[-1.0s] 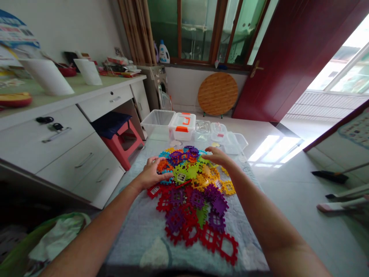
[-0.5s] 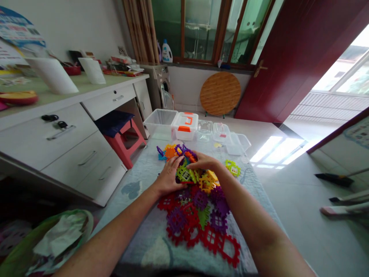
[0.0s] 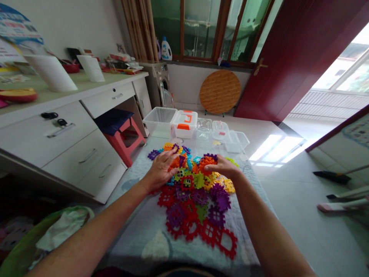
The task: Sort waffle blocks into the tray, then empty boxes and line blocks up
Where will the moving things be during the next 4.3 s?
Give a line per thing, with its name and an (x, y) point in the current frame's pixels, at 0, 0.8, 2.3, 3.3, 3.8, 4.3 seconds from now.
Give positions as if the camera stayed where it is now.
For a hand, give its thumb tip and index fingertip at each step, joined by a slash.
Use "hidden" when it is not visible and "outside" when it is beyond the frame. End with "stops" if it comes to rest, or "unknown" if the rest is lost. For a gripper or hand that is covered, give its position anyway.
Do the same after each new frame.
pile of colorful waffle blocks: (193, 191) (191, 190) (191, 179) (194, 180) (197, 180) (198, 189)
left hand: (179, 168)/(181, 155) (172, 236)/(176, 186) (186, 193)/(186, 177) (190, 197)/(180, 167) (190, 169)/(188, 151) (180, 150)/(176, 143)
right hand: (202, 169)/(204, 169) (216, 199)/(213, 173) (202, 188)/(197, 188) (188, 157)/(188, 159) (196, 151)/(193, 153) (212, 159)/(212, 155)

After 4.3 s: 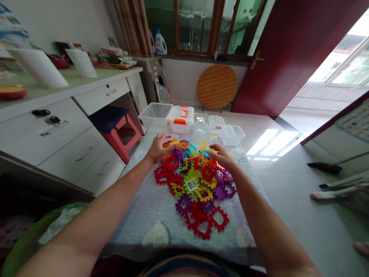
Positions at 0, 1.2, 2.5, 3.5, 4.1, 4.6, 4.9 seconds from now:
pile of colorful waffle blocks: (194, 181) (180, 175) (179, 179) (183, 181) (183, 188) stops
lime green square waffle block: (227, 159) (227, 159) (227, 159) (223, 156) (222, 166) (224, 164) (234, 152)
left hand: (176, 144)/(172, 138) (211, 236)/(216, 221) (199, 228)/(204, 210) (196, 234)/(204, 212) (144, 149)/(147, 151) (145, 153)/(147, 153) (146, 153)/(148, 154)
right hand: (208, 152)/(208, 148) (191, 154)/(190, 155) (186, 151)/(190, 147) (218, 153)/(215, 148) (226, 165)/(224, 157) (227, 162)/(228, 160) (237, 155)/(238, 155)

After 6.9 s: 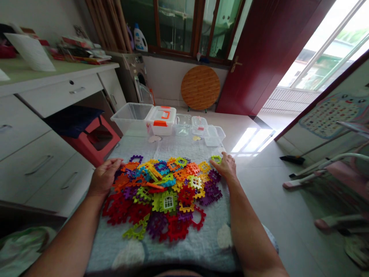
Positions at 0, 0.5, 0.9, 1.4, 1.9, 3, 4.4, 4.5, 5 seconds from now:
purple square waffle block: (214, 176) (214, 176) (214, 176) (214, 175) (212, 171) (205, 162) (208, 159) stops
right hand: (212, 160)/(221, 153) (218, 160)/(224, 155) (217, 159)/(224, 154) (213, 174)/(213, 172) (213, 169)/(211, 167) (212, 168)/(204, 155) (213, 163)/(212, 147) (211, 164)/(208, 149) (204, 168)/(200, 160)

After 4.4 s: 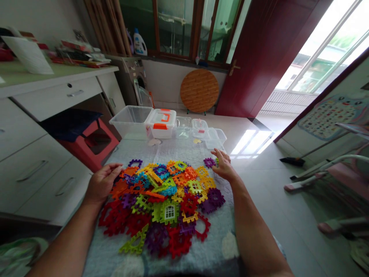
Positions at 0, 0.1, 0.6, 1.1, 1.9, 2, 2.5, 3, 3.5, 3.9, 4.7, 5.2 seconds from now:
orange square waffle block: (191, 173) (191, 173) (191, 173) (191, 173) (194, 161) (197, 159) (187, 159) (191, 174) stops
purple window waffle block: hidden hidden hidden (217, 197) (217, 197) (217, 197) (217, 197) (216, 196) (218, 190) (223, 187) (223, 184) (228, 188)
left hand: (123, 167)/(122, 166) (122, 168)/(122, 165) (122, 168)/(122, 166) (123, 168)/(122, 165) (120, 167)/(122, 166) (120, 167)/(122, 166) (120, 167)/(121, 166) (118, 165)/(119, 163) outside/(183, 230) (173, 253)/(182, 223) (156, 225)/(167, 208) (109, 172)/(111, 169)
right hand: (215, 167)/(213, 149) (212, 167)/(210, 152) (206, 172)/(202, 163) (206, 171)/(204, 168) (194, 160)/(192, 160) (199, 159)/(195, 157) (186, 166)/(183, 154) (213, 207)/(208, 177) (216, 195)/(214, 186) (224, 180)/(227, 191) (220, 200)/(214, 199) (236, 185)/(233, 182)

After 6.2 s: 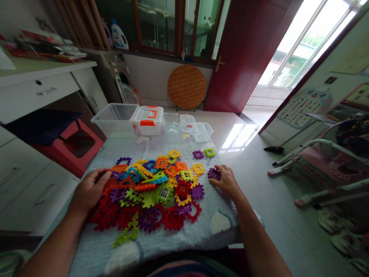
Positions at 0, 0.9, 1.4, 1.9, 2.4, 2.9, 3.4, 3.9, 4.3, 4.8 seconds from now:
purple window waffle block: (214, 174) (205, 148) (197, 153) stops
right hand: (211, 179)/(213, 168) (204, 153)/(202, 144) (199, 160)/(194, 150) (200, 159)/(195, 147) (201, 173)/(194, 168) (205, 165)/(204, 160) (195, 174)/(191, 166) (196, 173)/(194, 168) (192, 179)/(187, 170) (196, 171)/(193, 165)

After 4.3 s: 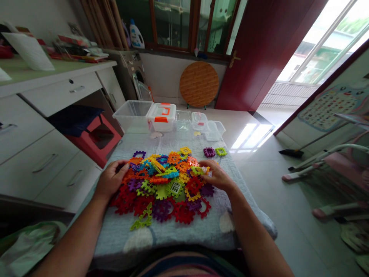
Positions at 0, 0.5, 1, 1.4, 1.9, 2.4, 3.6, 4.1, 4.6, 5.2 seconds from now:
lime green square waffle block: (197, 171) (197, 171) (197, 171) (197, 171) (221, 149) (220, 151) hidden (220, 150) stops
yellow square waffle block: hidden hidden hidden hidden (185, 152) (185, 152) (195, 143) (195, 152) stops
right hand: (202, 176)/(198, 167) (207, 169)/(204, 163) (210, 168)/(206, 164) (198, 177)/(195, 167) (225, 153)/(222, 143) (224, 157)/(216, 147) (199, 144)/(194, 140) (197, 157)/(193, 150) (176, 156)/(176, 152) (160, 163)/(161, 158)

